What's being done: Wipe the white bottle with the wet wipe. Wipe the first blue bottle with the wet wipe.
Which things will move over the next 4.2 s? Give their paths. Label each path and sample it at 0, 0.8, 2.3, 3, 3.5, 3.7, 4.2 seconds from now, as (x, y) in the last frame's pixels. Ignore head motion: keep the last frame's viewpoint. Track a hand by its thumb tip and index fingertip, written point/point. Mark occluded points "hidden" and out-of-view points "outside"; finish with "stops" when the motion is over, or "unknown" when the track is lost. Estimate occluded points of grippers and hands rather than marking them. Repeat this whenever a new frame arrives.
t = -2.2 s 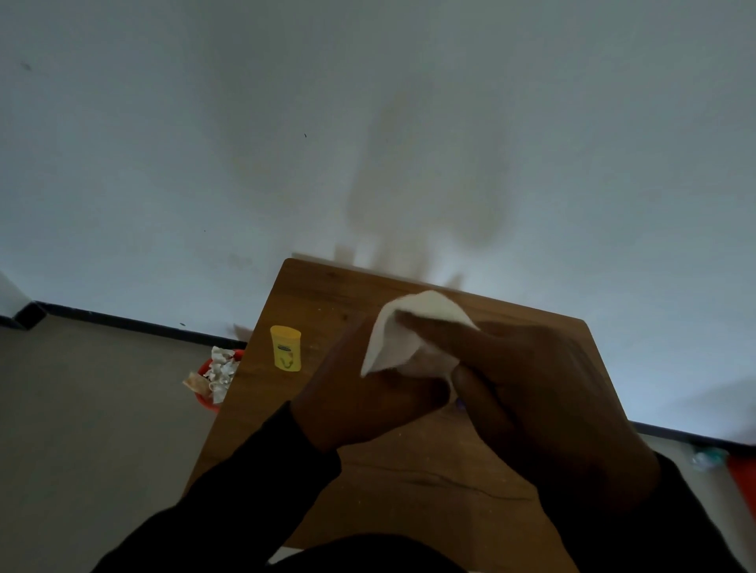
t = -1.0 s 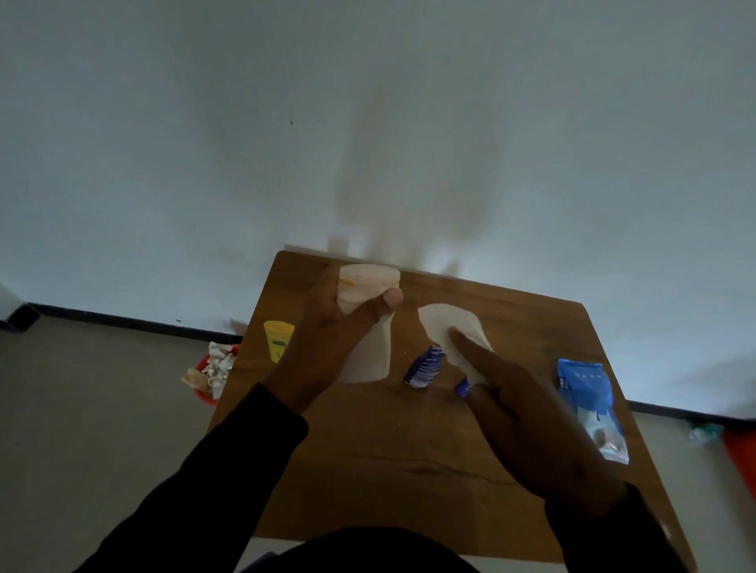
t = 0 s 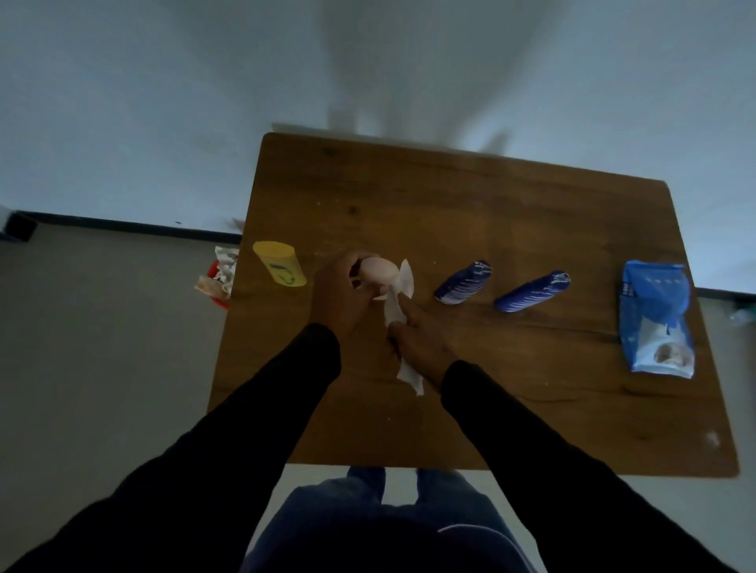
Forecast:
white wet wipe: (399, 307) (402, 295) (492, 297) outside outside outside outside
white bottle with pinkish cap: (377, 276) (376, 272) (396, 280) stops
dark blue lotion bottle: (462, 282) (462, 282) (461, 280) outside outside outside outside
left hand: (384, 284)/(375, 260) (383, 293)/(362, 243) (475, 292)/(464, 271) outside outside outside outside
right hand: (390, 323)/(387, 290) (388, 314)/(395, 275) (478, 323)/(479, 282) outside unknown

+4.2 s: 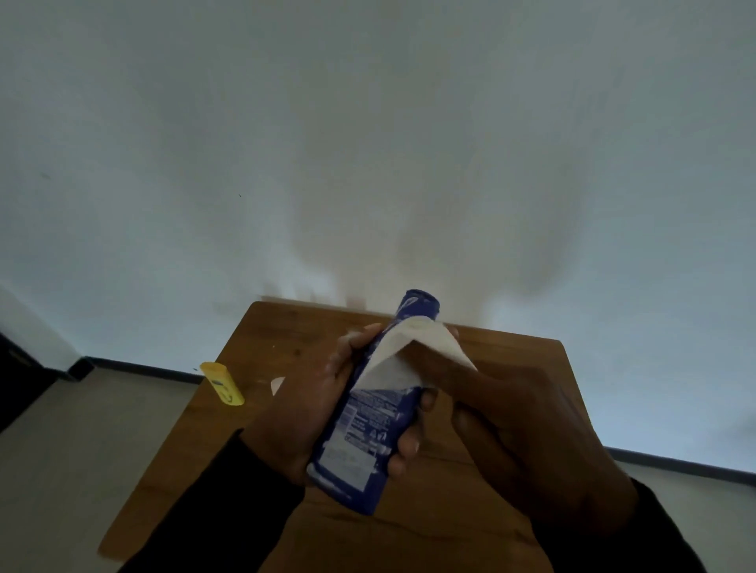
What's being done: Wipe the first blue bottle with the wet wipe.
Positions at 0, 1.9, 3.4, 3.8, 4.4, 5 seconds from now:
white wet wipe: (411, 350) hidden (425, 373) (417, 356) (420, 336) (420, 334)
dark blue lotion bottle: (373, 404) (403, 374) (396, 400) (404, 401) (411, 390) (408, 368)
left hand: (393, 325)/(445, 400) (372, 278)/(444, 343) (392, 304)/(455, 361) (392, 302)/(450, 360) (377, 305)/(454, 346) (379, 307)/(432, 328)

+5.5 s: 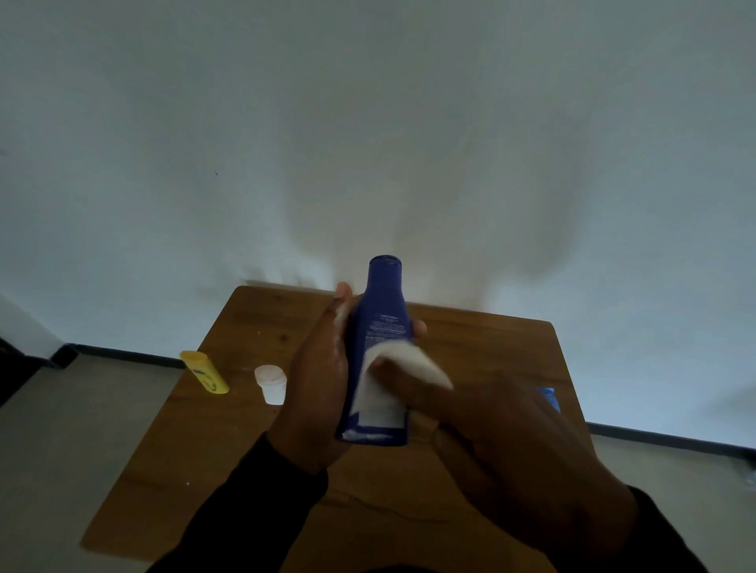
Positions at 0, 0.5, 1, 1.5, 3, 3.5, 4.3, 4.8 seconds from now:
white wet wipe: (397, 369) (419, 318) (435, 348) (411, 377) (401, 389) (433, 377) (403, 391) (414, 361)
dark blue lotion bottle: (379, 352) (386, 351) (378, 349) (386, 346) (389, 338) (384, 341) (380, 339) (366, 331)
left hand: (351, 286)/(410, 300) (368, 292)/(428, 304) (356, 289)/(415, 290) (361, 291)/(414, 291) (370, 282)/(411, 284) (369, 286)/(412, 289) (357, 285)/(393, 288) (340, 283)/(378, 296)
right hand: (428, 430)/(387, 343) (440, 382)/(404, 304) (460, 426)/(419, 343) (452, 452)/(402, 365) (424, 436)/(384, 366) (459, 430)/(413, 376) (424, 430)/(395, 389) (433, 408)/(404, 352)

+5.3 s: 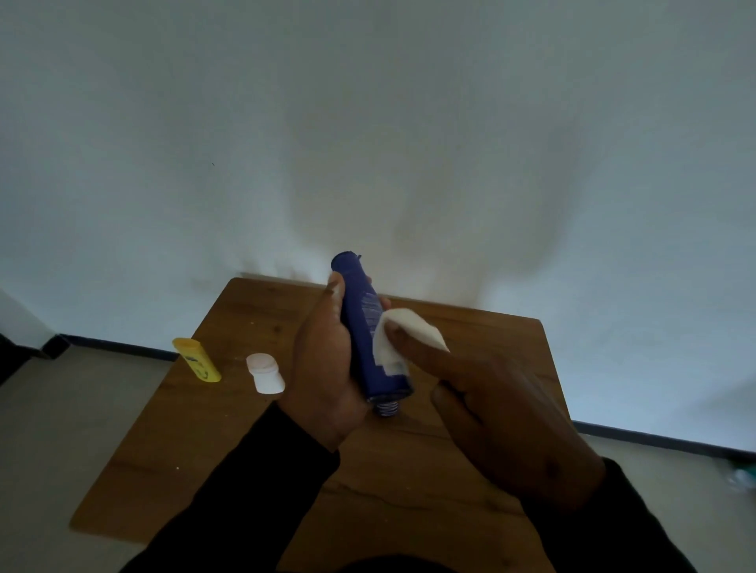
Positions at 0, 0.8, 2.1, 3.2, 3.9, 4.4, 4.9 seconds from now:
white wet wipe: (405, 336) (388, 331) (372, 398) (396, 312) (347, 339) (385, 354) (386, 368)
dark blue lotion bottle: (370, 328) (390, 350) (365, 342) (380, 367) (375, 374) (387, 375) (382, 372)
left hand: (342, 276)/(387, 280) (367, 295)/(417, 302) (348, 271)/(386, 278) (363, 300)/(406, 293) (356, 308)/(401, 308) (386, 302)/(392, 319) (374, 299)/(384, 310)
right hand: (422, 378)/(394, 317) (407, 372)/(371, 316) (400, 434)/(350, 370) (412, 364)/(376, 291) (389, 394)/(320, 379) (402, 396)/(356, 357) (406, 417)/(357, 359)

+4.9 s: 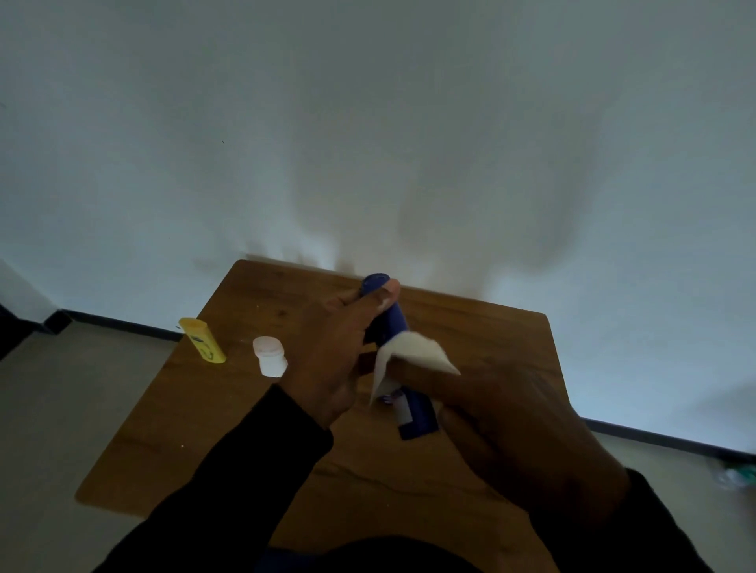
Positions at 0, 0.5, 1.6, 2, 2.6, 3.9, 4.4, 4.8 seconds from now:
white wet wipe: (409, 357) (402, 359) (426, 304) (400, 298) (474, 251) (218, 305) (175, 306) (169, 281)
dark blue lotion bottle: (399, 360) (406, 380) (382, 398) (347, 397) (272, 359) (155, 355) (164, 352) (157, 341)
left hand: (394, 286)/(403, 298) (403, 301)/(419, 309) (381, 289)/(435, 333) (363, 288)/(416, 341) (273, 262)/(338, 281) (198, 262)/(216, 300) (177, 266)/(232, 287) (168, 257)/(210, 283)
right hand: (428, 406)/(379, 346) (426, 402)/(377, 352) (450, 356)/(405, 301) (436, 351)/(391, 301) (412, 296)/(408, 224) (218, 297)/(217, 286) (173, 298)/(171, 288) (164, 277)/(159, 268)

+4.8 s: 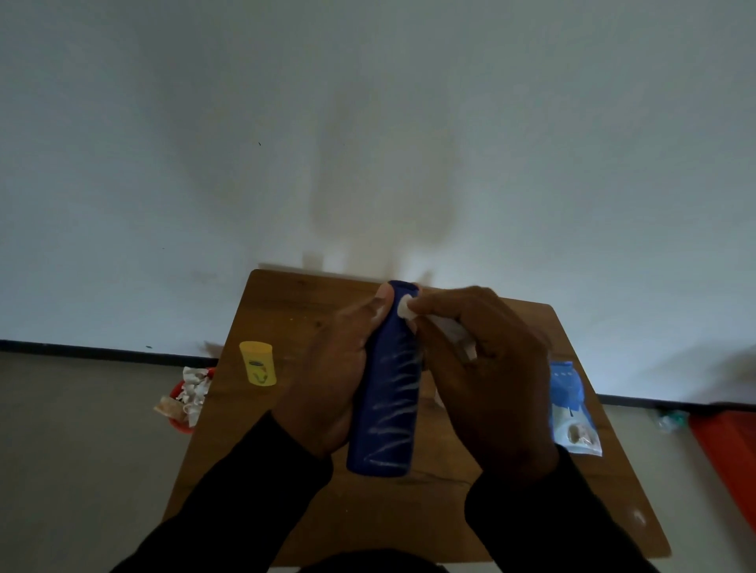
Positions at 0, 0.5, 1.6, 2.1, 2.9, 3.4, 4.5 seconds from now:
white wet wipe: (430, 319) (435, 292) (417, 322) (412, 299) (407, 305) (387, 319) (395, 313)
dark blue lotion bottle: (389, 380) (380, 356) (361, 355) (375, 362) (372, 360) (370, 360) (375, 365)
left hand: (390, 290)/(429, 314) (373, 267)/(417, 288) (348, 266)/(401, 275) (371, 275)/(416, 292) (367, 276)/(398, 299) (353, 276)/(389, 300) (365, 279)/(390, 259)
right hand: (417, 314)/(417, 305) (428, 286)/(423, 283) (404, 326)/(405, 307) (396, 302)/(398, 291) (389, 304)/(393, 298) (363, 316)/(369, 307) (374, 311)/(375, 304)

